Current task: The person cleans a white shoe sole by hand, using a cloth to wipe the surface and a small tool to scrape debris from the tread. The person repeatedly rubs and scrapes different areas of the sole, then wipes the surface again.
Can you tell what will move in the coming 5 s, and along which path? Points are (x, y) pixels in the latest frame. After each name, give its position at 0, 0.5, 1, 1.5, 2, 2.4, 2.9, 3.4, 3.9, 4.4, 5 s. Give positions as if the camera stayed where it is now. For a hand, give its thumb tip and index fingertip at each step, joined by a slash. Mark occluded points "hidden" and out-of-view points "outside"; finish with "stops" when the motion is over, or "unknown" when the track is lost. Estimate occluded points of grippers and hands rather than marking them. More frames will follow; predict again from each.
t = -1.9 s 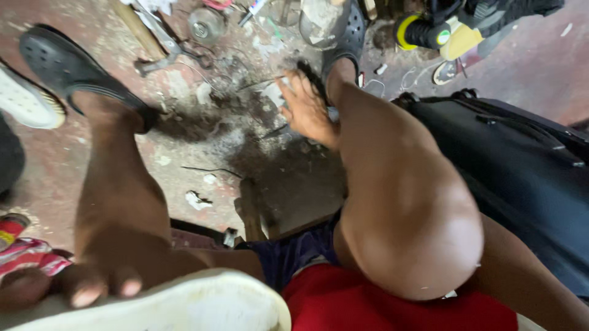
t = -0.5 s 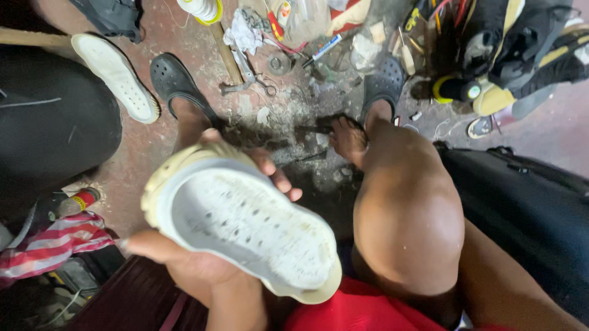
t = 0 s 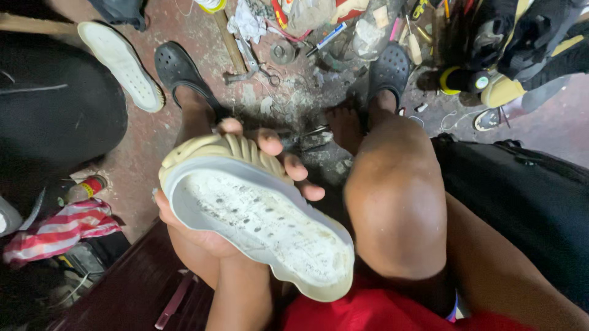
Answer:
white shoe sole with beige tread: (258, 221) (260, 261) (261, 271) (286, 256) (270, 305) (274, 290) (270, 305) (265, 296) (264, 299) (266, 302) (270, 296)
small scraping knife: (315, 131) (336, 142) (374, 161) (455, 202) (301, 320) (287, 294) (271, 315) (265, 298) (259, 314) (255, 307) (258, 307)
left hand: (152, 198)/(226, 138) (142, 247)/(200, 163) (119, 265)/(154, 181) (148, 249)/(155, 188) (152, 314)/(164, 237) (162, 291)/(174, 226) (156, 305)/(167, 242) (157, 295)/(168, 239) (162, 306)/(170, 245) (167, 306)/(173, 246) (163, 302)/(170, 237)
right hand: (315, 101)/(317, 91) (376, 146)/(380, 136) (410, 182)/(416, 171) (452, 237)/(441, 221) (309, 329)/outside (313, 311)/(328, 312) (298, 328)/outside (290, 312)/(299, 318) (285, 324)/(289, 329) (285, 320)/(290, 321) (288, 317)/(292, 324)

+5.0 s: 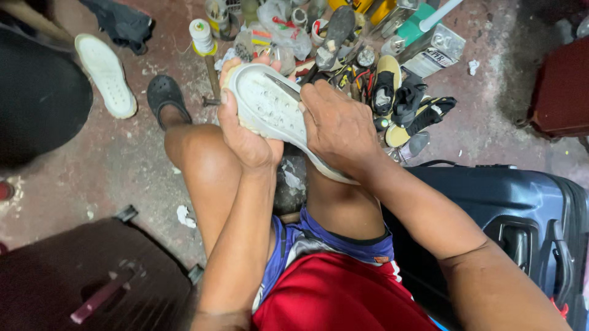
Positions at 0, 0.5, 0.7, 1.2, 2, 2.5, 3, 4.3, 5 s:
small scraping knife: (290, 90) (286, 108) (295, 106) (278, 120) (273, 107) (263, 107) (265, 103) (269, 108) (272, 111)
left hand: (222, 91)/(237, 54) (217, 89)/(242, 56) (219, 94)/(240, 56) (210, 85)/(237, 67) (213, 89)/(237, 70) (210, 91)/(236, 70) (206, 96)/(233, 73) (204, 95)/(230, 70) (201, 96)/(231, 74)
right hand: (304, 107)/(309, 102) (304, 126)/(308, 120) (306, 127)/(311, 114) (306, 148)/(284, 114) (305, 141)/(275, 105) (300, 144)/(266, 109) (304, 140)/(271, 103) (303, 136)/(272, 109) (308, 137)/(276, 113)

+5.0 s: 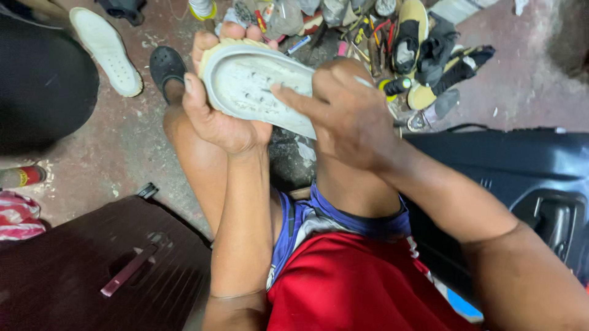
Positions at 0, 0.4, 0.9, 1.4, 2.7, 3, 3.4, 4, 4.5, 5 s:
small scraping knife: (270, 90) (271, 104) (271, 92) (271, 91) (258, 98) (262, 93) (256, 103) (254, 95) (260, 107) (252, 107)
right hand: (312, 118)/(273, 92) (313, 125)/(275, 96) (311, 129)/(273, 97) (311, 123)/(275, 96) (300, 127)/(263, 98) (303, 121)/(267, 98) (299, 126)/(262, 101) (297, 124)/(257, 99) (300, 130)/(260, 106) (293, 131)/(254, 107)

